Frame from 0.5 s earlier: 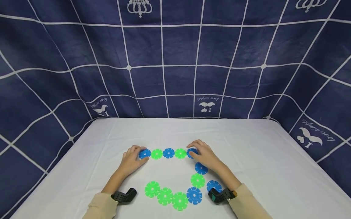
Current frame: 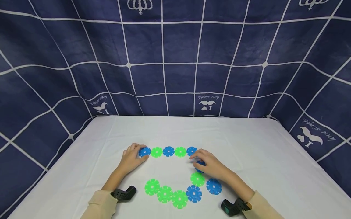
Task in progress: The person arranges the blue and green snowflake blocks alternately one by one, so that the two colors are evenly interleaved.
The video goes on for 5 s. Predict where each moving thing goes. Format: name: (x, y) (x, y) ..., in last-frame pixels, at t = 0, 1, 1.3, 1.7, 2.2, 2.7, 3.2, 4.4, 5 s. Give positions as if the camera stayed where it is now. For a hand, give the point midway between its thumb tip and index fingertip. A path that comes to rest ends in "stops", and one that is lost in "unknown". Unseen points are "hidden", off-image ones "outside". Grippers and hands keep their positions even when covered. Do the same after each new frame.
green snowflake block: (198, 178) (198, 179) (198, 179) (198, 179) (199, 181) (200, 179) (199, 178) (205, 160) (207, 149)
blue snowflake block: (200, 165) (200, 165) (200, 165) (200, 165) (198, 166) (195, 171) stops
right hand: (190, 164) (192, 179) (192, 180) (193, 183) (194, 184) (195, 181) (194, 180) (200, 159) (205, 149)

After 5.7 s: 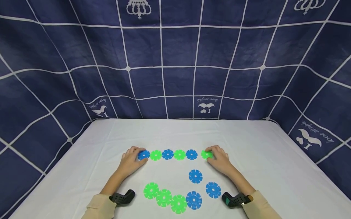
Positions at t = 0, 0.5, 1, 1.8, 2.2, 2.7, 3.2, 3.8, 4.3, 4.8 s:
blue snowflake block: (195, 176) (195, 176) (195, 176) (195, 176) (195, 176) (196, 176) (197, 174) (201, 170) (206, 161) (212, 155)
right hand: (206, 156) (202, 157) (202, 157) (201, 156) (193, 173) (192, 180) (193, 177) (196, 169) (202, 159) (209, 152)

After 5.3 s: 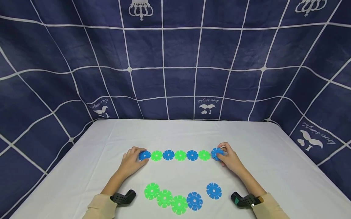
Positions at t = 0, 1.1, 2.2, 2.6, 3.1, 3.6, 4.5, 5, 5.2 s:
green snowflake block: (180, 204) (180, 204) (180, 204) (180, 204) (180, 204) (179, 204) (180, 194) (182, 191) (183, 188)
right hand: (217, 152) (214, 157) (212, 154) (199, 160) (179, 193) (177, 207) (179, 195) (179, 190) (180, 187)

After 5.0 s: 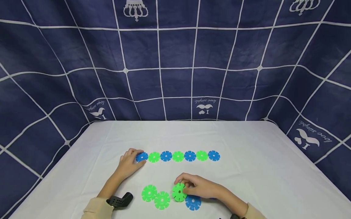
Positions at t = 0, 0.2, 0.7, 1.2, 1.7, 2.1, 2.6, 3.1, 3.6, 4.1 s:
green snowflake block: (179, 192) (181, 189) (184, 185) (188, 180) (199, 162) (210, 152) (223, 149) (226, 152) (227, 155) (227, 155)
right hand: (177, 191) (178, 188) (179, 184) (183, 179) (195, 160) (209, 150) (221, 146) (224, 149) (226, 152) (225, 154)

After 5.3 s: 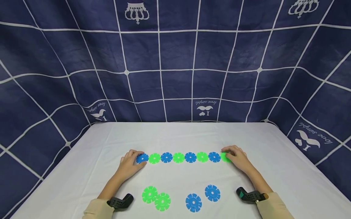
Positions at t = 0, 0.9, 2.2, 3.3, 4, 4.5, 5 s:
blue snowflake block: (194, 203) (194, 203) (192, 199) (192, 190) (197, 179) (203, 173) (210, 165)
right hand: (224, 153) (199, 158) (189, 201) (189, 190) (194, 180) (199, 172) (208, 163)

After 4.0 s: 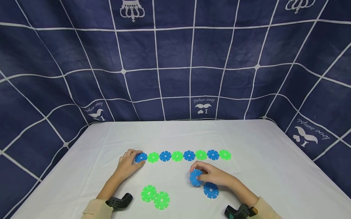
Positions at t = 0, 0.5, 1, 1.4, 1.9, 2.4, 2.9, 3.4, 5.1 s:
blue snowflake block: (196, 178) (201, 171) (209, 163) (217, 155) (230, 150) (238, 151) (238, 152) stops
right hand: (192, 178) (198, 171) (206, 162) (216, 154) (229, 148) (237, 148) (238, 151) (235, 152) (235, 149)

